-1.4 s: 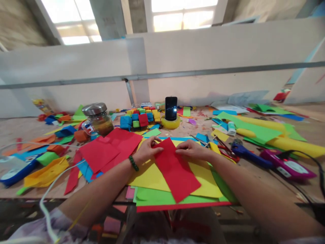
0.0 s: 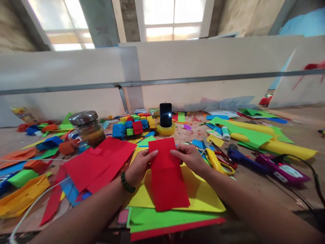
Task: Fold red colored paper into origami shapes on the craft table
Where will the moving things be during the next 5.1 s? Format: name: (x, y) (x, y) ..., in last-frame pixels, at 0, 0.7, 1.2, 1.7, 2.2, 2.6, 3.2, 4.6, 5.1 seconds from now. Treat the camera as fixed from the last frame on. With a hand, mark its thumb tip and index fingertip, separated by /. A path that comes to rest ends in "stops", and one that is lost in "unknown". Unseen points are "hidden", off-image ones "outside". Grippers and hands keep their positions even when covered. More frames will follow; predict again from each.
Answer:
red origami paper sheet: (168, 174) (169, 178) (174, 178) (174, 178) (174, 182) (173, 179) (172, 177) (172, 180) (170, 174)
left hand: (161, 152)/(162, 154) (161, 153)/(159, 149) (183, 200)/(181, 174) (189, 210)/(185, 175) (188, 209)/(184, 176) (189, 209)/(184, 175) (189, 209)/(184, 175) (170, 177)/(166, 154) (162, 164)/(157, 148)
right hand: (170, 151)/(175, 158) (169, 153)/(175, 160) (172, 159)/(178, 165) (164, 160)/(165, 159) (155, 170)/(161, 166) (153, 158)/(159, 155) (151, 153)/(159, 152) (173, 153)/(176, 156) (171, 158)/(172, 155)

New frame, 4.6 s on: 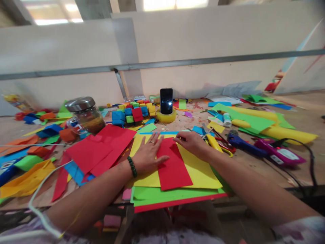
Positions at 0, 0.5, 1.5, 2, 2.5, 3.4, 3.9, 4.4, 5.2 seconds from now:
red origami paper sheet: (172, 163) (171, 158) (169, 159) (170, 158) (169, 160) (169, 169) (166, 161) (162, 156) (161, 156)
left hand: (170, 160)/(166, 140) (162, 149)/(157, 135) (173, 161)/(170, 147) (179, 169)/(181, 156) (166, 147)/(168, 139) (151, 173)/(158, 173) (149, 166)/(153, 163) (158, 182)/(165, 164) (148, 192)/(146, 170)
right hand: (174, 139)/(176, 142) (171, 143)/(173, 141) (182, 172)/(183, 158) (179, 162)/(176, 160) (176, 161)/(175, 147) (194, 188)/(180, 165) (192, 173)/(183, 165) (183, 157)/(184, 145) (196, 169)/(183, 167)

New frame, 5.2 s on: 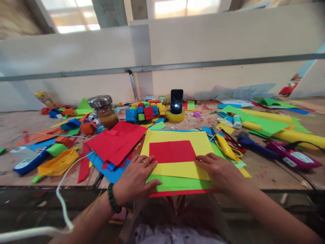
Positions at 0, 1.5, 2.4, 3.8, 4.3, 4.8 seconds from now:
red origami paper sheet: (172, 152) (183, 154) (181, 160) (178, 154) (182, 160) (180, 160)
left hand: (160, 182)/(158, 163) (170, 170)/(175, 151) (152, 167)/(162, 163) (168, 167)/(163, 151) (167, 167)/(157, 140) (162, 176)/(171, 159)
right hand: (205, 166)/(193, 163) (195, 156)/(183, 152) (208, 171)/(196, 165) (193, 154)/(190, 146) (186, 147)/(179, 143) (201, 160)/(200, 163)

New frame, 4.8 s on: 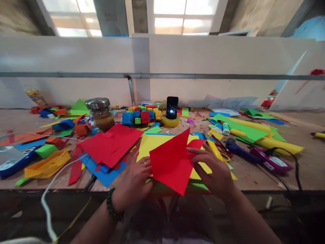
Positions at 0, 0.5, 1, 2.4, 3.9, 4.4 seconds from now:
red origami paper sheet: (174, 163) (182, 177) (179, 167) (181, 163) (171, 162) (173, 152)
left hand: (156, 178)/(165, 161) (157, 177)/(167, 176) (156, 173)/(165, 161) (172, 174)/(170, 146) (169, 195)/(162, 166) (173, 197)/(165, 168)
right hand: (193, 163)/(192, 165) (195, 173)/(190, 170) (202, 177)/(193, 169) (185, 157)/(185, 150) (189, 180)/(175, 174) (184, 171)/(175, 172)

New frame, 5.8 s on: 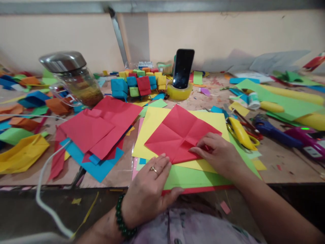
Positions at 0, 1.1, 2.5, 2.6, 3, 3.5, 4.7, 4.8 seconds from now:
left hand: (181, 188)/(173, 163) (182, 186)/(175, 162) (179, 184)/(177, 162) (179, 184)/(177, 163) (180, 184)/(177, 163) (183, 185)/(181, 165) (199, 198)/(183, 167) (202, 202)/(185, 161)
right hand: (191, 146)/(198, 151) (191, 147)/(198, 151) (191, 146)/(198, 150) (191, 146)/(198, 150) (191, 147)/(198, 151) (193, 147)/(189, 144) unknown

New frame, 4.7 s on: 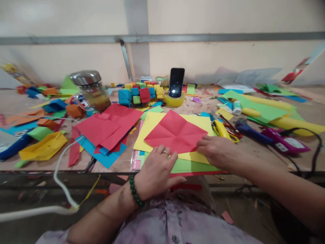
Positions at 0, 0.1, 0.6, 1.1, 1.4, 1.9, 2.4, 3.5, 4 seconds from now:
left hand: (186, 180)/(175, 158) (189, 183)/(177, 154) (183, 182)/(174, 156) (177, 182)/(172, 156) (177, 185)/(172, 156) (183, 181)/(171, 154) (190, 172)/(179, 149) (181, 180)/(176, 159) (180, 180)/(178, 158)

